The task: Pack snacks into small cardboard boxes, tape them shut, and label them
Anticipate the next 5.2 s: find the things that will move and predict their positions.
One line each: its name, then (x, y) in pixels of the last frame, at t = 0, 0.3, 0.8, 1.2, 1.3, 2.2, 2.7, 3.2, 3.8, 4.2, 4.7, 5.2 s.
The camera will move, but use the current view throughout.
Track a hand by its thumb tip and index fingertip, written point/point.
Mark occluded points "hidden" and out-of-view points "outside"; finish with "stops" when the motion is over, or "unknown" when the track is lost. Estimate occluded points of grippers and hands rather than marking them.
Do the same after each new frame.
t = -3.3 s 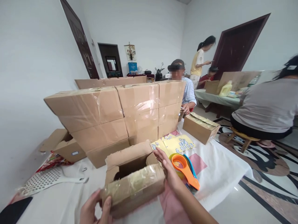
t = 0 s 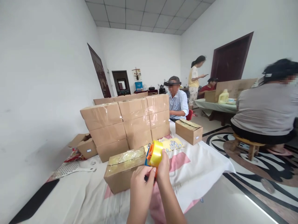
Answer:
orange and blue tape dispenser with yellow roll: hidden (156, 160) (156, 163) (159, 165) (161, 165) (161, 166) (169, 160) (175, 157) (169, 159) stops
short strip of clear tape: hidden hidden hidden (159, 191) (160, 193) (159, 198) (137, 196) (123, 188) (115, 191) (111, 194) (123, 194) (133, 203)
left hand: (153, 169)/(155, 176) (154, 173)/(157, 178) (155, 175)/(157, 180) (157, 185)/(159, 193) (157, 187)/(160, 194) (157, 191)/(158, 199) (138, 190)/(139, 193) (128, 184)/(129, 186) (115, 189)/(117, 191) (113, 192)/(115, 196) (122, 190)/(123, 193) (133, 194)/(135, 194)

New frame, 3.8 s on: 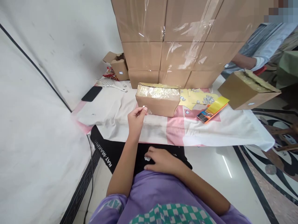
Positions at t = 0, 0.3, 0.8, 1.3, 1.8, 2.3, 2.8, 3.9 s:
short strip of clear tape: (146, 110) (143, 111) (152, 115) (160, 123) (171, 90) hidden hidden (180, 103)
small white and blue label: (147, 158) (147, 157) hidden hidden hidden hidden hidden (182, 103)
left hand: (147, 108)/(147, 111) (144, 110)/(145, 113) (151, 112)/(151, 115) (161, 118)/(162, 119) (151, 111)/(140, 103) (164, 103)/(158, 94) (162, 105)/(159, 98) (159, 107)/(155, 99)
right hand: (147, 163)/(149, 157) (148, 157)/(145, 159) (188, 107)/(189, 109) (164, 117)/(163, 119) (172, 84)/(171, 90) (161, 88)/(162, 91) (179, 79)/(183, 79) (182, 102)/(181, 106)

